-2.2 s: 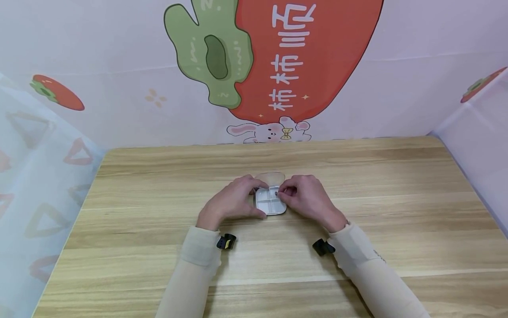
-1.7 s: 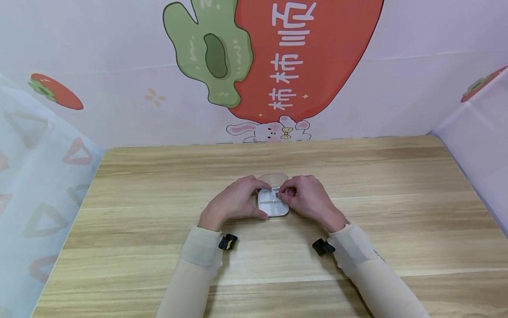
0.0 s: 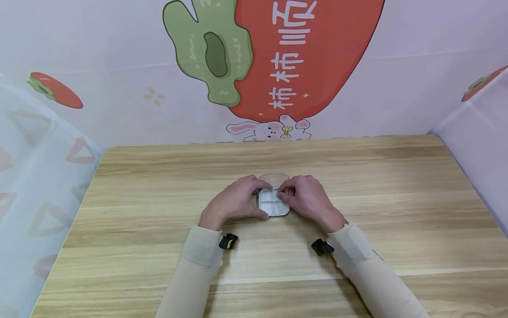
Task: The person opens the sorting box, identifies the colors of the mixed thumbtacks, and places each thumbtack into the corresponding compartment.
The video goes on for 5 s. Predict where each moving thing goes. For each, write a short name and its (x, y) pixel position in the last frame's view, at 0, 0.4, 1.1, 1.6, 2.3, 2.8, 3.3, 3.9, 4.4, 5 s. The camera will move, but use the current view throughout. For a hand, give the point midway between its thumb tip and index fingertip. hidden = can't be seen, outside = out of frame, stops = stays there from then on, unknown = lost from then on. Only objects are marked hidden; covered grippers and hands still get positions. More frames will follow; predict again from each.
blue thumbtack: hidden hidden (299, 194) (299, 194) (299, 193) (296, 190) (294, 186) (291, 184) stops
right hand: (275, 195) (280, 195) (298, 191) unknown

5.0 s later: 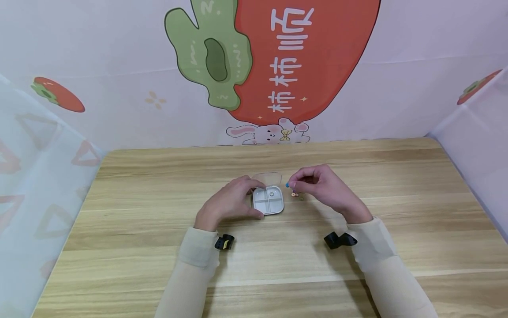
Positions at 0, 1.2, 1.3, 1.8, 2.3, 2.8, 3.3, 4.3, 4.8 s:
blue thumbtack: (287, 185) (278, 194) (277, 193) (277, 195) (277, 197) (276, 197) (277, 198) (275, 194) (275, 194)
right hand: (287, 187) (277, 195) (277, 195) unknown

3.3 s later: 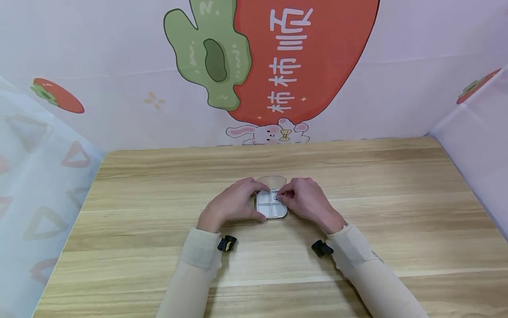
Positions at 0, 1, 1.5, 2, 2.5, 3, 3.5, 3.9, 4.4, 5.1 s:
green thumbtack: hidden hidden hidden (300, 194) (300, 194) (298, 192) (293, 187) (294, 184) (302, 178) (287, 180)
right hand: (275, 198) (289, 189) (296, 191) unknown

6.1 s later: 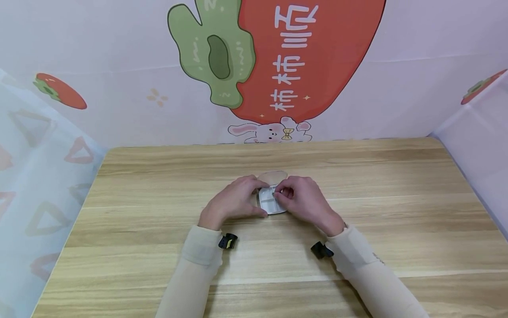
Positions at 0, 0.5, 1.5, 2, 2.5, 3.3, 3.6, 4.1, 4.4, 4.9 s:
pale pink thumbtack: (298, 193) (298, 193) (298, 193) (298, 193) (298, 193) (298, 193) (298, 193) (298, 193) (298, 193) (291, 178)
right hand: (273, 196) (271, 198) (271, 198) (271, 197) (281, 188) (297, 189) (303, 190) (302, 192) (304, 189) (289, 183)

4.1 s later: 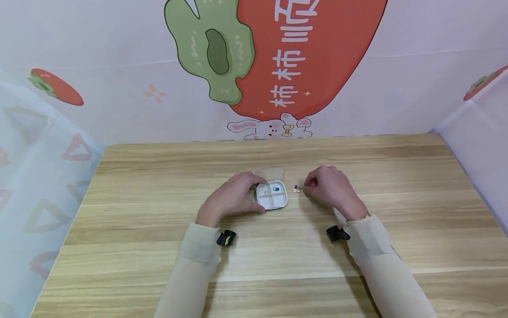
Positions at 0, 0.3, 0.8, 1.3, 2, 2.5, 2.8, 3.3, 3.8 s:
pale pink thumbtack: (298, 191) (298, 191) (291, 175) (288, 176) (283, 187) (280, 195) (280, 197) stops
right hand: (303, 189) (304, 186) (289, 181) (287, 181) (283, 189) (278, 199) (278, 200) stops

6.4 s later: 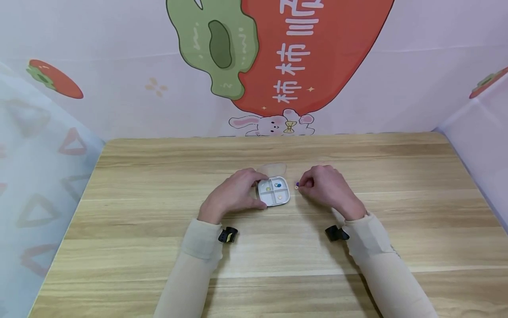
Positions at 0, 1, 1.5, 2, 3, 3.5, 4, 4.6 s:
pale pink thumbtack: (296, 187) (297, 186) (295, 180) (294, 178) (299, 173) (298, 174) (295, 176) (287, 181)

